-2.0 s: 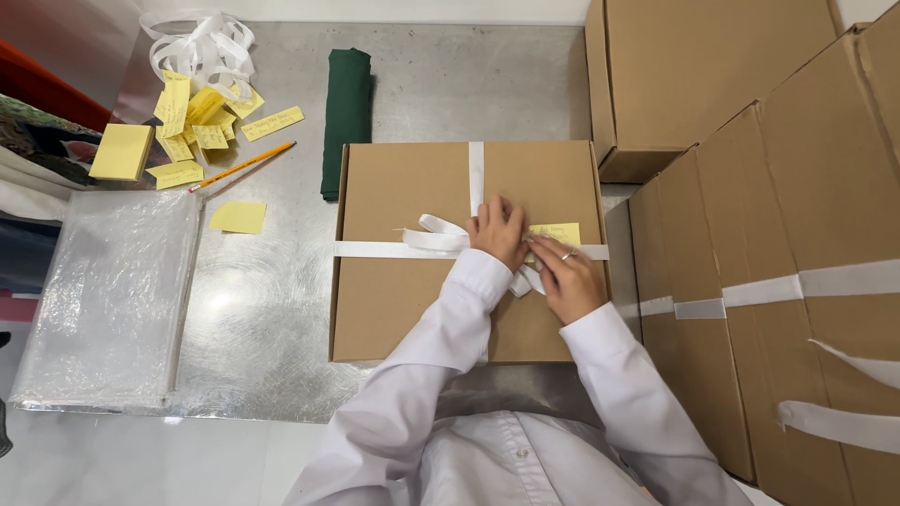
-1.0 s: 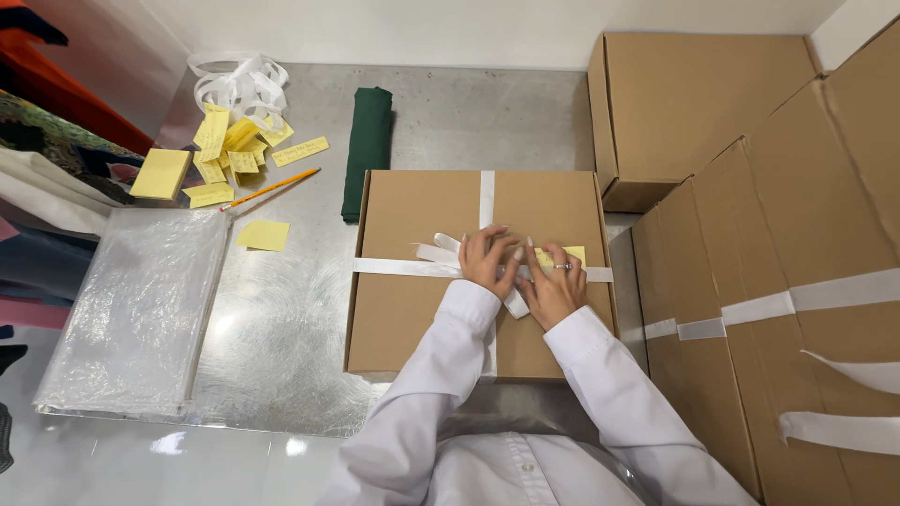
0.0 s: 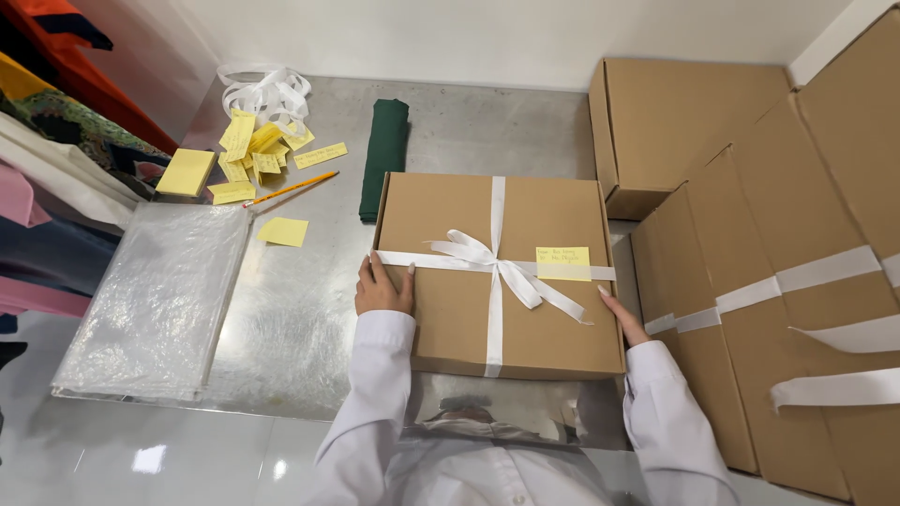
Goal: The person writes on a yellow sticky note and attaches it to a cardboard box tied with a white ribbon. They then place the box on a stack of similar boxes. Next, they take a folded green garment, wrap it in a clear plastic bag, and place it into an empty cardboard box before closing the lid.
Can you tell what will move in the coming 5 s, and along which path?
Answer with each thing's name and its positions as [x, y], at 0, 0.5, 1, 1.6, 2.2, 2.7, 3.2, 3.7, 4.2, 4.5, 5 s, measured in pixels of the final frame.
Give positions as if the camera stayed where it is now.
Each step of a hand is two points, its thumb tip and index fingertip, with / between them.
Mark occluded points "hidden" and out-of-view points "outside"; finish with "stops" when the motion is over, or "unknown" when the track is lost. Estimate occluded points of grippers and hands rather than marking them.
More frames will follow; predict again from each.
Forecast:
cardboard box tied with white ribbon: [495, 271] [486, 267] [516, 170] hidden hidden hidden hidden hidden hidden hidden hidden
left hand: [415, 269]/[373, 252] [367, 254]/[363, 249] [253, 163]/[317, 159] unknown
right hand: [587, 286]/[588, 288] [607, 317]/[595, 315] [738, 306]/[719, 285] unknown

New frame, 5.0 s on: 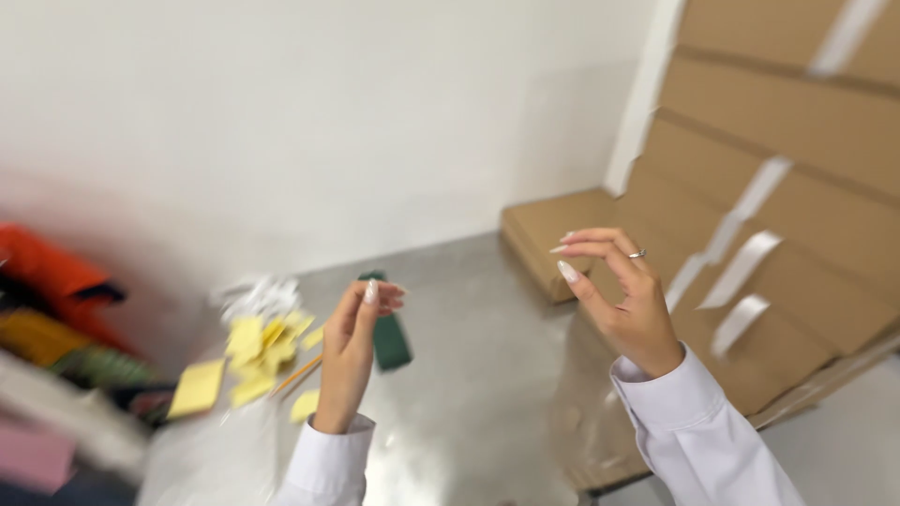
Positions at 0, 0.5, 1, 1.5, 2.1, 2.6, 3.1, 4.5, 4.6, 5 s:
clear plastic bag: [211, 461] [211, 461] [211, 461] [211, 461] [211, 461] [211, 461] outside outside outside outside
left hand: [368, 289]/[393, 289] [306, 456]/[323, 452] outside outside outside outside outside outside outside outside
right hand: [565, 273]/[560, 254] [428, 401]/[419, 392] [351, 430]/[349, 425] [321, 422]/[312, 415] [304, 438]/[293, 426] [319, 434]/[307, 428] [312, 440]/[304, 425] [284, 430]/[274, 404] [290, 422]/[285, 395] [267, 480]/[269, 452]

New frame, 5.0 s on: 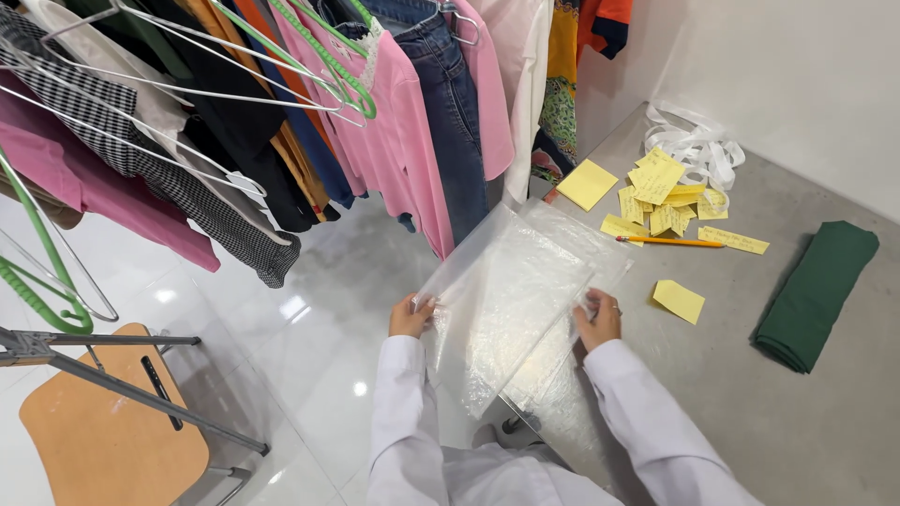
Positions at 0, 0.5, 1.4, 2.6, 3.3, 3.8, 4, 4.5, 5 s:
folded dark green garment: [817, 295] [817, 295] [817, 295] [817, 295] [817, 295] [817, 295] [817, 295] [782, 304] [788, 427]
clear plastic bag: [506, 309] [520, 300] [609, 357] [613, 413] [608, 406] [609, 403] [607, 400] [606, 401] [605, 394]
left hand: [436, 299]/[432, 297] [477, 310]/[474, 307] [546, 310]/[535, 291] [726, 432]/[708, 424] [693, 410]/[693, 415] [685, 399]/[683, 405] [691, 399]/[689, 405] [696, 399]/[692, 405] [692, 409]/[678, 411]
right hand: [572, 308]/[589, 291] [544, 313]/[555, 313] [658, 337]/[655, 318] [732, 437]/[729, 425] [725, 459]/[736, 437] [798, 378]/[803, 382] [819, 345]/[815, 355] [763, 360]/[773, 368] [809, 482]/[861, 470]

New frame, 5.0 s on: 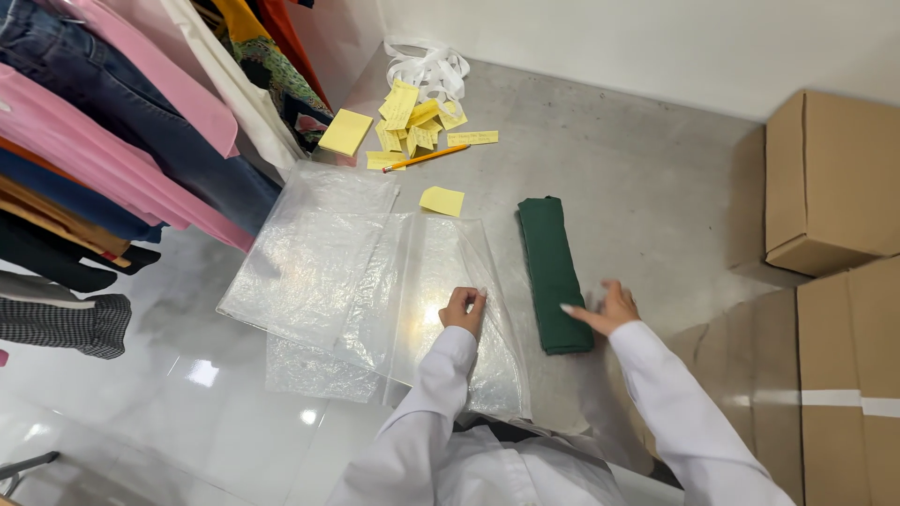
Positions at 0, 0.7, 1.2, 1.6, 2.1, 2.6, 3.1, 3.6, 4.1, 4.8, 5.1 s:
folded dark green garment: [553, 274] [563, 269] [581, 292] [583, 294] [539, 291] [570, 284] [582, 310] [541, 261] [529, 279] [565, 278] [624, 292]
clear plastic bag: [405, 312] [406, 316] [407, 315] [412, 313] [409, 305] [426, 299] [434, 293] [462, 292] [465, 299] [531, 302] [594, 304]
left hand: [487, 293]/[481, 299] [486, 293]/[479, 298] [502, 296]/[493, 297] [523, 310]/[512, 310] [509, 283]/[503, 291] [505, 265]/[501, 283] [514, 260]/[513, 279] [587, 266]/[578, 278] [590, 284]/[580, 298] [679, 301]/[665, 309] [767, 363]/[744, 366]
right hand: [569, 308]/[605, 283] [576, 273]/[580, 243] [591, 292]/[593, 264] [596, 272]/[579, 265] [545, 269]/[540, 261] [570, 266]/[557, 262] [562, 292]/[557, 279] [546, 261]/[544, 243] [558, 296]/[547, 278] [608, 290]/[609, 276] [639, 296]/[650, 294]

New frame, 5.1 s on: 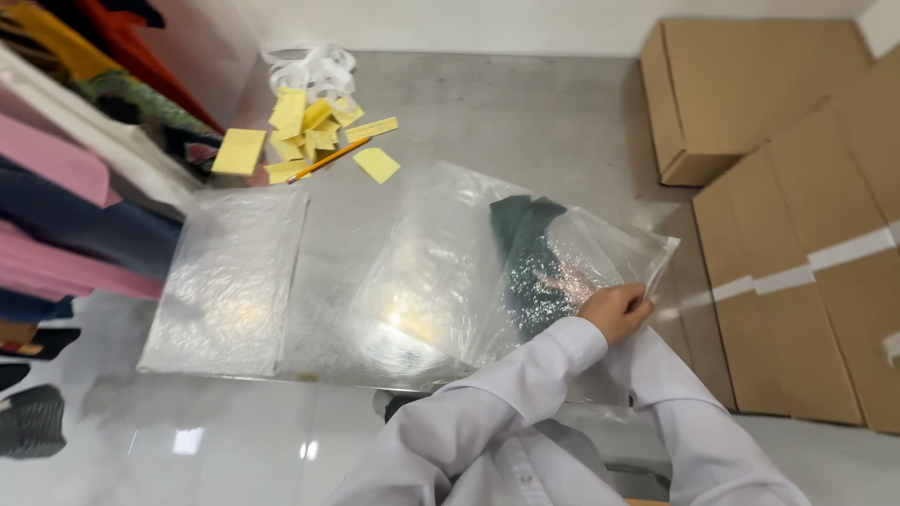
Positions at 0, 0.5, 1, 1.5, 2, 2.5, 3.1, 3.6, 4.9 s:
folded dark green garment: [532, 267] [540, 256] [503, 253] [468, 232] [466, 223] [455, 205] [437, 191] [441, 182] [417, 206]
clear plastic bag: [499, 288] [533, 268] [510, 261] [496, 276] [508, 273] [498, 258] [496, 251] [501, 248] [453, 275]
left hand: [650, 305]/[635, 312] [633, 319]/[614, 318] [587, 326]/[578, 315] [574, 322]/[569, 317] [436, 290]/[405, 288] [424, 290]/[405, 283] [420, 284]/[408, 281] [446, 287]/[435, 292] [386, 384]/[381, 375]
right hand: [546, 267]/[561, 261] [537, 245]/[571, 257] [498, 249]/[513, 258] [456, 209]/[460, 233] [473, 220]/[487, 223] [455, 199]/[482, 202] [435, 191]/[438, 195] [496, 248]/[505, 212] [576, 329]/[582, 326]

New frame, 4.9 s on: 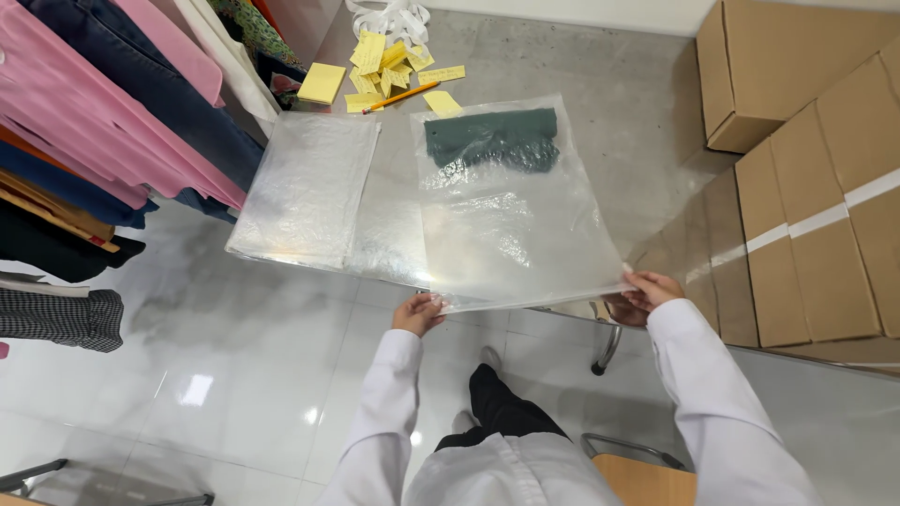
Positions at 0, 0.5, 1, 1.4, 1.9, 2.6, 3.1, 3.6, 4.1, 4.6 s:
folded dark green garment: [492, 139] [497, 140] [498, 141] [519, 139] [561, 61] [545, 154] stops
clear plastic bag: [513, 211] [518, 215] [515, 209] [523, 155] [564, 76] [547, 174] stops
left hand: [442, 301]/[436, 295] [435, 222]/[432, 230] [432, 189]/[428, 192] [436, 100]/[428, 107] [472, 78]/[464, 82] [475, 190]/[466, 195] [463, 197]/[455, 186] [545, 199]/[544, 177] [523, 200]/[521, 179] [496, 187]/[480, 164]
right hand: [623, 272]/[628, 273] [596, 211]/[596, 216] [586, 176]/[587, 179] [628, 98]/[628, 101] [681, 80]/[680, 89] [623, 190]/[627, 191] [628, 197]/[640, 193] [551, 204]/[544, 181] [588, 215]/[582, 191] [624, 193]/[622, 178]

